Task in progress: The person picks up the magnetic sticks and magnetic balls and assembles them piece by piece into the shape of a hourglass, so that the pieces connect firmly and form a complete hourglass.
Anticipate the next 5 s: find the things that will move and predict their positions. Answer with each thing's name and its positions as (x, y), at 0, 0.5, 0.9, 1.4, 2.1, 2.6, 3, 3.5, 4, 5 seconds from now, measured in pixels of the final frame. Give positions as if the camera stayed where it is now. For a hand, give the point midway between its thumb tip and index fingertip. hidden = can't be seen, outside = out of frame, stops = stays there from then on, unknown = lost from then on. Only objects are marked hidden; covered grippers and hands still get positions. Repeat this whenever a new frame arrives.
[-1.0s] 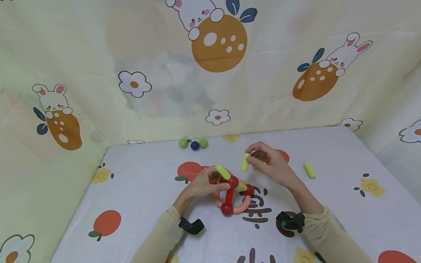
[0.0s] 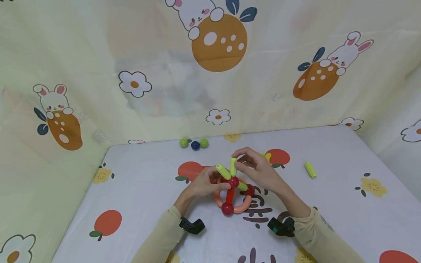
green magnetic ball: (204, 143) (204, 143) (204, 143) (204, 143) (204, 143) (204, 143) (204, 143) (204, 143) (208, 147) (219, 143)
right hand: (240, 161) (239, 171) (240, 175) (240, 175) (240, 157) (220, 148) (212, 146) (212, 146) (213, 148) (222, 146)

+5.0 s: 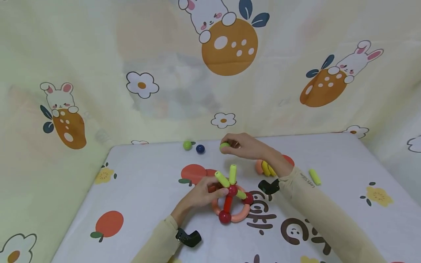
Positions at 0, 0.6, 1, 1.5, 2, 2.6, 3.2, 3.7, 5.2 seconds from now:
green magnetic ball: (225, 147) (214, 161) (213, 168) stops
right hand: (227, 149) (219, 163) (217, 171) (217, 171) (218, 170) (219, 167) (227, 148) (223, 152) (212, 154)

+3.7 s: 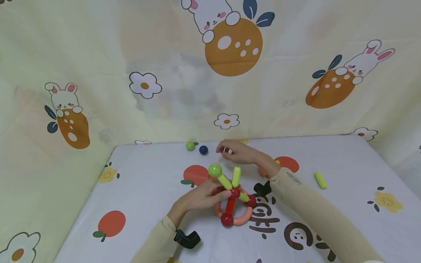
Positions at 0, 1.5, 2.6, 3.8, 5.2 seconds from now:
dark blue magnetic ball: (203, 150) (203, 150) (206, 150) (217, 149) (232, 155)
right hand: (226, 154) (215, 155) (215, 151) (220, 150) (236, 152)

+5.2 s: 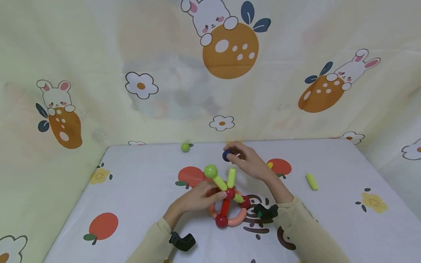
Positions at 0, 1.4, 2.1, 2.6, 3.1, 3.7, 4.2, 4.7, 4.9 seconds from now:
dark blue magnetic ball: (228, 156) (237, 163) stops
right hand: (232, 153) (241, 160) (239, 163) (239, 165) (239, 163) (233, 183) (232, 181) (242, 183) (256, 172)

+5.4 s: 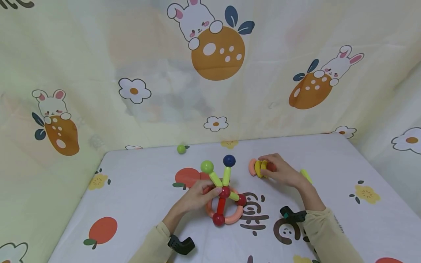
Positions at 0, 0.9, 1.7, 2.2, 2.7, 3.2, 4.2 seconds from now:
yellow curved magnetic stick: (264, 167) (271, 166) (262, 160) (250, 154) (235, 149) (217, 152) (216, 158)
right hand: (265, 164) (272, 165) (266, 155) (255, 150) (241, 146) (223, 150) (219, 154)

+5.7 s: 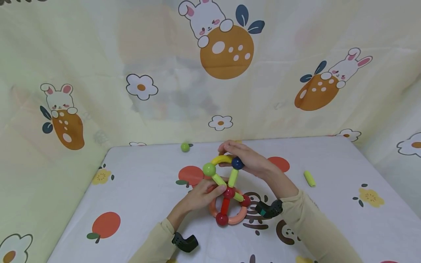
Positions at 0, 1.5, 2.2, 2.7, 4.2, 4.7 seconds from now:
right hand: (228, 150) (231, 153) (224, 160) (224, 156) (237, 163) (237, 165)

